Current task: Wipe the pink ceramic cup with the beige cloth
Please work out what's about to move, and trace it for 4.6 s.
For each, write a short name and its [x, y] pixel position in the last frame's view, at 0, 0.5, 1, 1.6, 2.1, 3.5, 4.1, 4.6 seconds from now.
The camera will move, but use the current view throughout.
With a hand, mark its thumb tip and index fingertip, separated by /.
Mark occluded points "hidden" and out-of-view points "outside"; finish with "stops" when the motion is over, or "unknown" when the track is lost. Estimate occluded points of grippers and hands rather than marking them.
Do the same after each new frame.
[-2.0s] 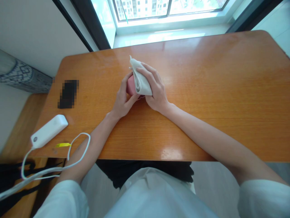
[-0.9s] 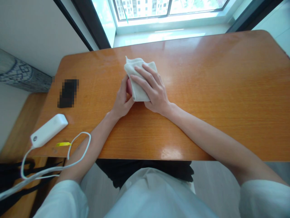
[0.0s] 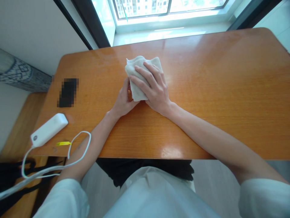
beige cloth: [141, 77] [144, 75] [141, 76] [149, 72] [145, 74] [141, 75] [151, 73] [151, 72]
left hand: [141, 98]/[136, 77] [142, 98]/[133, 73] stops
right hand: [140, 87]/[130, 78] [144, 86]/[139, 66] [141, 91]/[132, 75] [146, 81]/[144, 61] [145, 84]/[140, 65] [142, 91]/[132, 77] [151, 79]/[145, 62] [149, 78]/[144, 63]

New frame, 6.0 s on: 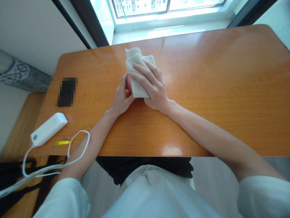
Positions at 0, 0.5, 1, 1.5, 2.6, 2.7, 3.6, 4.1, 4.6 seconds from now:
right hand: [140, 89]/[130, 74] [138, 91]/[126, 81] [142, 87]/[129, 76] [146, 80]/[138, 63] [143, 88]/[131, 73] [141, 93]/[124, 84] [137, 91]/[125, 83] [141, 92]/[125, 81] [143, 83]/[134, 67]

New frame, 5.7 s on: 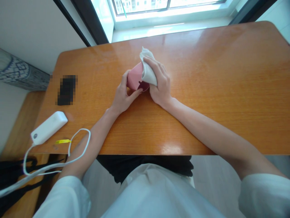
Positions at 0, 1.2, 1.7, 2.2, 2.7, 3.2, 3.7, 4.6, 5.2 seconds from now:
right hand: [147, 78]/[141, 59] [148, 76]/[143, 58] [143, 79]/[136, 62] [144, 82]/[136, 65] [148, 76]/[141, 60] [148, 75]/[142, 59] [148, 76]/[142, 59] [145, 81]/[137, 64] [142, 83]/[135, 66]

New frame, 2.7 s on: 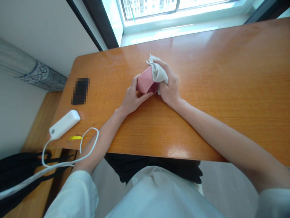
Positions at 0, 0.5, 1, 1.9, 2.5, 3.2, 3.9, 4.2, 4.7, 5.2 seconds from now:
beige cloth: [159, 72] [160, 73] [160, 73] [154, 70] [153, 70] [161, 74] [148, 76] [161, 74] [153, 70] [158, 72]
pink ceramic cup: [147, 81] [147, 81] [148, 81] [144, 82] [142, 83] [147, 80] [138, 92] [147, 80] [142, 86] [146, 83]
left hand: [153, 96]/[144, 77] [153, 96]/[143, 76] [152, 96]/[144, 76] [151, 95]/[143, 76] [152, 95]/[143, 77] [152, 96]/[143, 75] [149, 95]/[143, 83] [152, 95]/[143, 74] [153, 98]/[146, 83] [153, 96]/[144, 77]
right hand: [158, 78]/[152, 63] [158, 77]/[153, 62] [158, 78]/[153, 62] [155, 83]/[147, 66] [151, 85]/[145, 69] [156, 76]/[152, 66] [146, 94]/[137, 84] [157, 76]/[152, 65] [152, 85]/[143, 74] [157, 79]/[154, 63]

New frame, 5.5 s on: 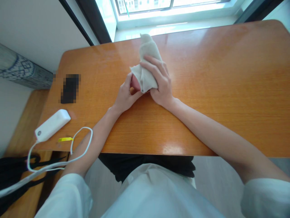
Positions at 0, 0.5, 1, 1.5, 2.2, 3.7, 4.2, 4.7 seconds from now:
beige cloth: [148, 65] [153, 68] [150, 68] [154, 70] [141, 71] [146, 67] [152, 65] [157, 66]
pink ceramic cup: [136, 82] [140, 79] [138, 79] [141, 79] hidden [138, 82] [139, 80] [141, 78]
left hand: [146, 93]/[138, 75] [147, 94]/[138, 73] [147, 93]/[138, 73] [147, 93]/[138, 73] [144, 92]/[139, 83] [146, 92]/[139, 80] [147, 93]/[139, 74] [148, 94]/[138, 74]
right hand: [148, 81]/[140, 65] [152, 75]/[148, 58] [150, 78]/[145, 58] [154, 76]/[147, 58] [136, 96]/[129, 77] [146, 84]/[138, 68] [155, 72]/[145, 67] [160, 67]/[149, 69]

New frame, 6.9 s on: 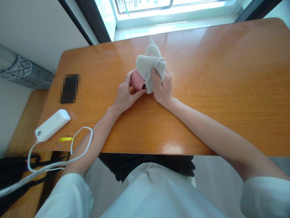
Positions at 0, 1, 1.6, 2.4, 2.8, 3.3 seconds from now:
beige cloth: [151, 65] [158, 66] [148, 69] [156, 66] [152, 66] [150, 70]
pink ceramic cup: [138, 80] [142, 76] [136, 82] [141, 77] [138, 79] [140, 88]
left hand: [147, 93]/[137, 75] [146, 93]/[137, 72] [146, 93]/[137, 74] [146, 93]/[137, 72] [146, 92]/[137, 73] [150, 99]/[140, 80]
right hand: [155, 71]/[145, 68] [164, 63]/[152, 74] [150, 78]/[142, 74] [161, 63]/[150, 72] [155, 68]/[147, 73] [150, 82]/[141, 69]

